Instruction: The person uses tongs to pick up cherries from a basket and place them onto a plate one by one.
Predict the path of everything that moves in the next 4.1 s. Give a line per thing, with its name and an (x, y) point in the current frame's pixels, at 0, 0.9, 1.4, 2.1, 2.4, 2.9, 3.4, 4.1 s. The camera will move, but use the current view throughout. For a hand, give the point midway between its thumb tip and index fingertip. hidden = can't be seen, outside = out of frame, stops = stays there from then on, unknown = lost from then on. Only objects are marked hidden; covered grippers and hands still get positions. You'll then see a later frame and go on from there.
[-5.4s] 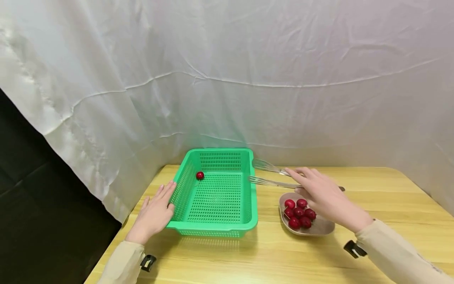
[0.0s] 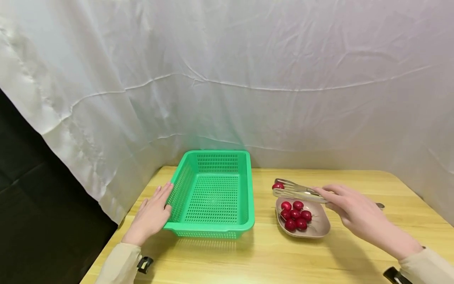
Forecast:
metal tongs: (321, 196) (355, 226) (359, 229) (377, 218) (385, 218) (380, 218) (372, 220) (371, 222)
red cherry: (279, 187) (310, 212) (315, 225) stops
right hand: (320, 197) (355, 227) (359, 230) (373, 214) (378, 212) (377, 212) (366, 213) (363, 215)

